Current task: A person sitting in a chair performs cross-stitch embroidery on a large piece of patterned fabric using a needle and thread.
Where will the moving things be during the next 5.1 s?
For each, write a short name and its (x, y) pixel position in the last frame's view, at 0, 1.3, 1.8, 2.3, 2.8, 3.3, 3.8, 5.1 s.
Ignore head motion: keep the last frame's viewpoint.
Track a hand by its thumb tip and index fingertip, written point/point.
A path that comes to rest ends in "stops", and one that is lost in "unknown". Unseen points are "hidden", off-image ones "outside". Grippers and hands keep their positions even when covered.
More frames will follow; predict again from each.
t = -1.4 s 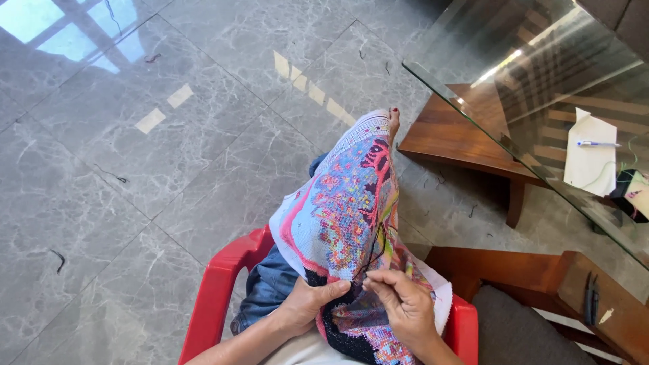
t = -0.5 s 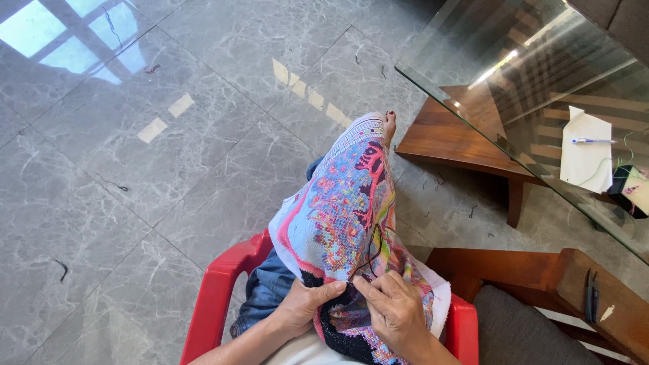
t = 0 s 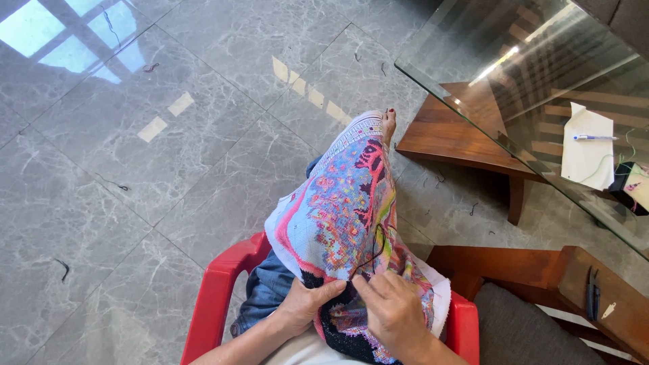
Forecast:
needle with black thread: (352, 279) (352, 286) (354, 286) (355, 287) (357, 287) (356, 286) (353, 286) (413, 179)
left hand: (344, 282)/(339, 247) (351, 295)/(349, 256) (345, 290)/(346, 251) (347, 293)/(348, 256) (348, 296)/(350, 264) (349, 294)/(349, 260) (346, 290)/(349, 262) (348, 299)/(350, 258)
right hand: (368, 286)/(357, 276) (352, 292)/(345, 284) unknown

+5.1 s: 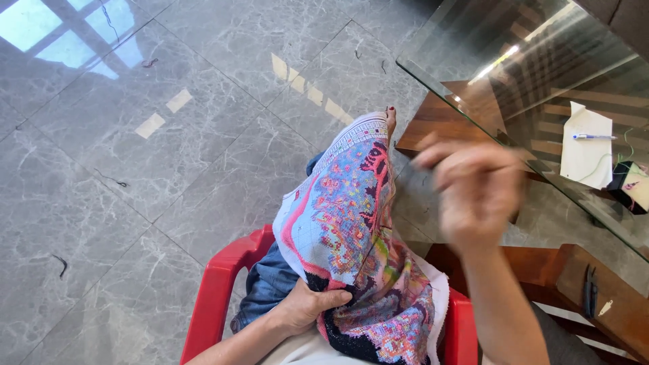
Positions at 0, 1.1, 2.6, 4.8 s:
needle with black thread: (416, 174) (354, 284) (352, 284) hidden
right hand: (462, 168)/(461, 172) (364, 289)/(360, 278) (357, 286)/(355, 284) unknown

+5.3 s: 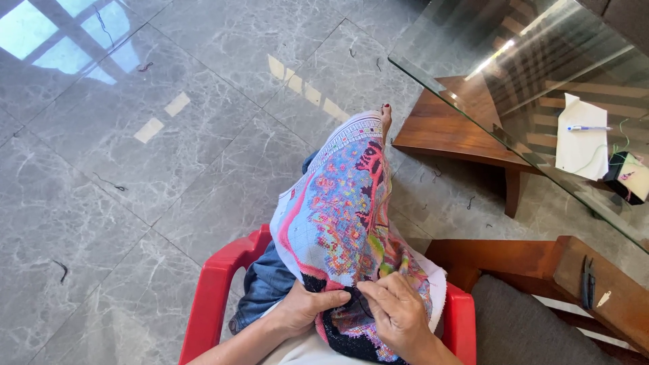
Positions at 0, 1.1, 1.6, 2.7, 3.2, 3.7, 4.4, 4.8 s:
needle with black thread: (357, 287) (353, 288) (354, 285) (359, 292) (475, 193) (586, 177) (393, 269) (354, 284)
left hand: (349, 295)/(349, 258) (351, 295)/(345, 261) (345, 288)/(347, 259) (351, 298)/(354, 261) (348, 293)/(350, 257) (349, 283)/(340, 247) (345, 289)/(348, 260) (344, 291)/(343, 257)
right hand: (364, 293)/(361, 279) (362, 290)/(356, 280) (360, 283)/(357, 280) (368, 257)/(363, 261) (525, 213)/(531, 214) (624, 150)/(627, 163) (416, 274)/(407, 268) (363, 292)/(359, 280)

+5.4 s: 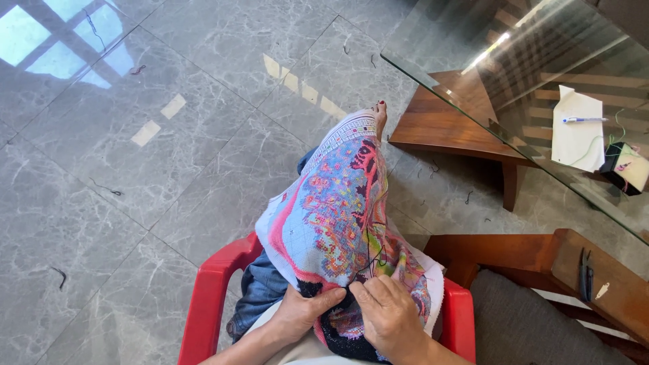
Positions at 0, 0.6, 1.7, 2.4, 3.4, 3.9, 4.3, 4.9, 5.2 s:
left hand: (342, 290)/(336, 254) (341, 287)/(343, 261) (341, 290)/(347, 266) (349, 303)/(352, 262) (342, 297)/(341, 262) (342, 295)/(340, 258) (343, 296)/(340, 257) (340, 291)/(343, 266) (340, 290)/(344, 263)
right hand: (363, 291)/(352, 282) (354, 288)/(352, 282) (351, 287)/(349, 283) (352, 297)/(346, 289) (438, 326)/(437, 317) (359, 291)/(354, 278) (361, 291)/(353, 280) (355, 286)/(350, 281) (352, 288)/(347, 280)

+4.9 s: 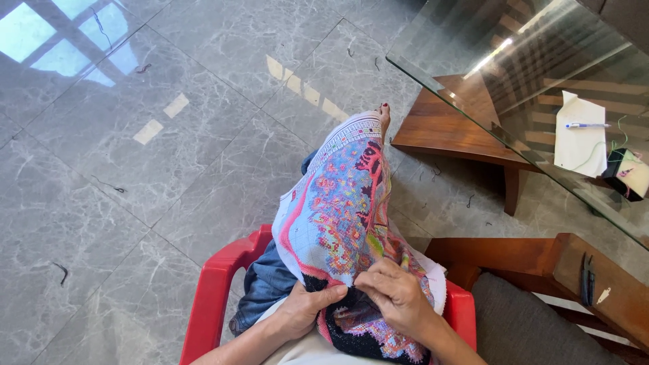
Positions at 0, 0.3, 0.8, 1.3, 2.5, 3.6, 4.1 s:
needle with black thread: (353, 286) (350, 286) (343, 291) (387, 182) (352, 283) stops
left hand: (345, 291)/(348, 266) (345, 290)/(348, 263) (354, 301)/(351, 263) (349, 299)/(350, 261) (343, 288)/(343, 256) stops
right hand: (360, 286)/(356, 281) (358, 287)/(353, 280) (352, 296)/(347, 285) (453, 156)/(425, 168) (362, 288)/(358, 279) (356, 283)/(355, 282) (355, 285)/(352, 283)

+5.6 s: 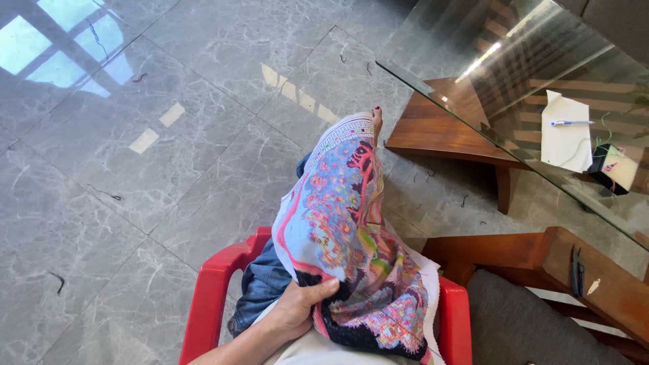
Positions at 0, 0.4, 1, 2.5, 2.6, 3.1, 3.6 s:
needle with black thread: hidden hidden (352, 288) (349, 289) (349, 289) (352, 290) (338, 293)
left hand: (339, 289)/(341, 257) (346, 295)/(345, 260) (346, 299)/(348, 266) (343, 291)/(347, 267) (344, 290)/(348, 267) (350, 302)/(352, 269) (348, 302)/(350, 273)

